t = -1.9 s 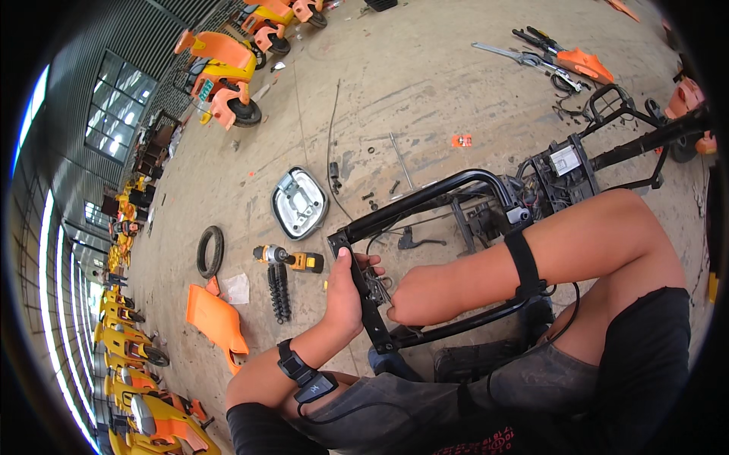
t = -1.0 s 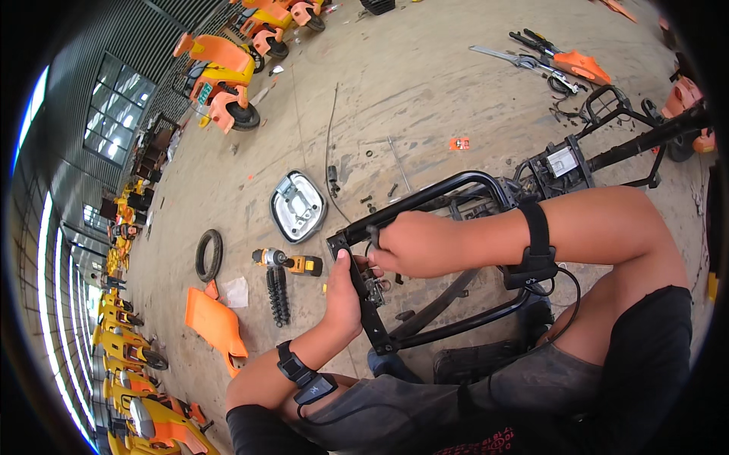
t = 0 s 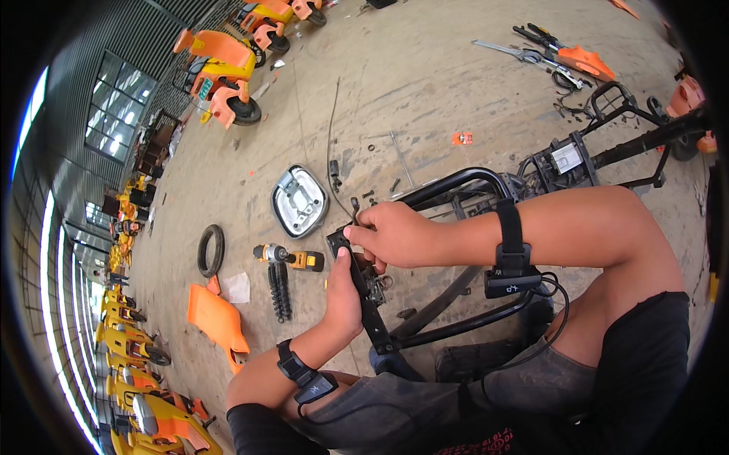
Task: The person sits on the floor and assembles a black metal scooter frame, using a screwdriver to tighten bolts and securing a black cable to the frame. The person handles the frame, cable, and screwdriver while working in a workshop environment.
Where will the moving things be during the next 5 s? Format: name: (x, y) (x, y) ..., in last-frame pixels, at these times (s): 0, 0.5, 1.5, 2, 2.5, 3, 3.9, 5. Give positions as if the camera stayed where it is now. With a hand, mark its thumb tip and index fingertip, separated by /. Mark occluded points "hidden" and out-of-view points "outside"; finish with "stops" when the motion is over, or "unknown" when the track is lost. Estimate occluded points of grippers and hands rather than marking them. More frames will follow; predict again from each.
slim metal wrench: (357, 222) (354, 220) (368, 221) (348, 229) (355, 262) (375, 294) (388, 298) (368, 248)
right hand: (347, 232)/(363, 250) (345, 227)/(363, 245) (356, 230)/(375, 244) (343, 242)/(363, 243) (355, 276)/(362, 261) (405, 317)/(400, 310) (417, 320)/(415, 314) (359, 265)/(380, 260)

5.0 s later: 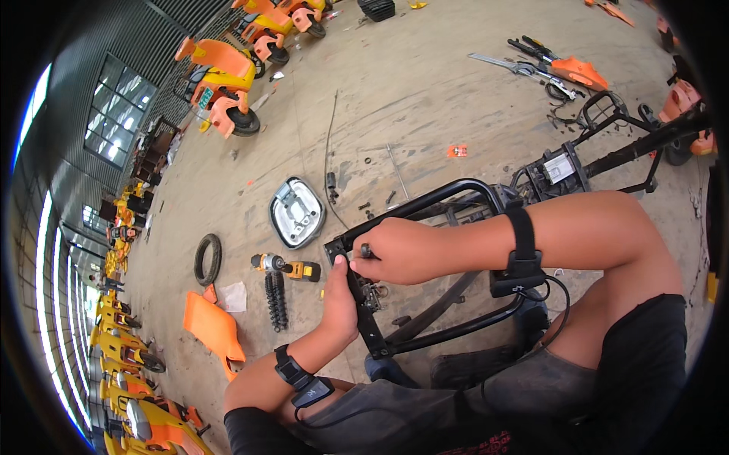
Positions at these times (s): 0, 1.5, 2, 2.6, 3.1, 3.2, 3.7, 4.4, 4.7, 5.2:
slim metal wrench: (366, 255) (354, 237) (356, 236) (349, 240) (370, 301) (372, 305) (384, 310) (386, 306) (385, 302) (383, 297)
left hand: (336, 256)/(368, 262) (340, 253)/(368, 270) (339, 251)/(377, 271) (336, 254)/(375, 268) (338, 251)/(368, 281) stops
right hand: (357, 271)/(377, 267) (344, 250)/(362, 264) (346, 250)/(364, 264) (337, 248)/(353, 247) (382, 352)/(392, 329) (384, 359)/(399, 338) (411, 369)/(419, 348) (418, 364)/(407, 347) (421, 322)/(403, 323) (412, 321)/(404, 316)

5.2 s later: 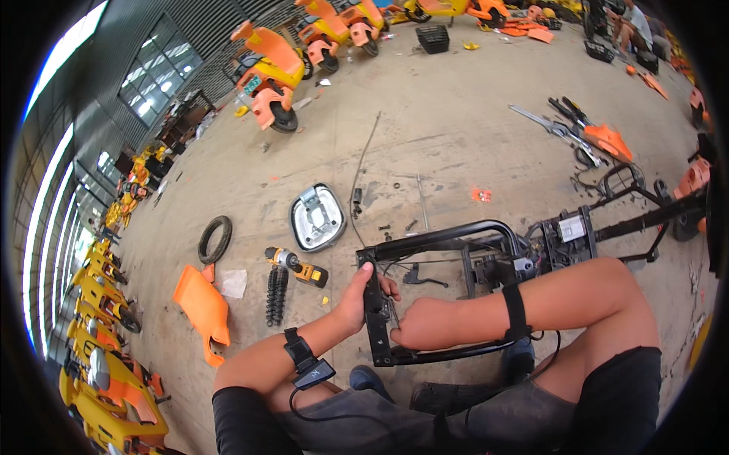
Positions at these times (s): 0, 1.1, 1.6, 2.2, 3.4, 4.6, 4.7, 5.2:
slim metal wrench: (393, 312) (399, 257) (393, 245) (382, 245) (385, 258) (395, 319) stops
right hand: (414, 339)/(408, 333) (389, 273)/(398, 280) (382, 257)/(394, 270) (375, 260)/(389, 272) (378, 225)/(391, 229) (408, 377)/(421, 359) (407, 380)/(414, 364) (416, 358)/(411, 349)

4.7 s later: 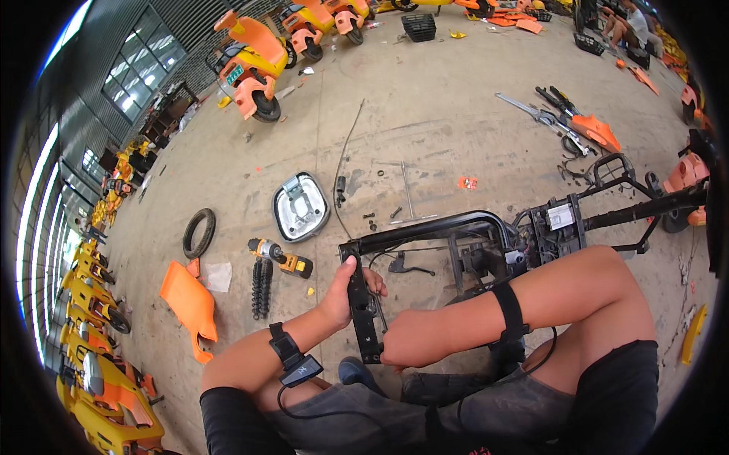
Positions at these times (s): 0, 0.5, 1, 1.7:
slim metal wrench: (382, 315) (382, 313) (388, 303) (377, 267)
left hand: (347, 255)/(370, 291) (346, 251)/(370, 285) (349, 250)/(374, 283) (346, 248)/(381, 265)
right hand: (396, 375)/(402, 358) (404, 352)/(399, 343) (408, 323)/(407, 318) (366, 283)/(377, 277)

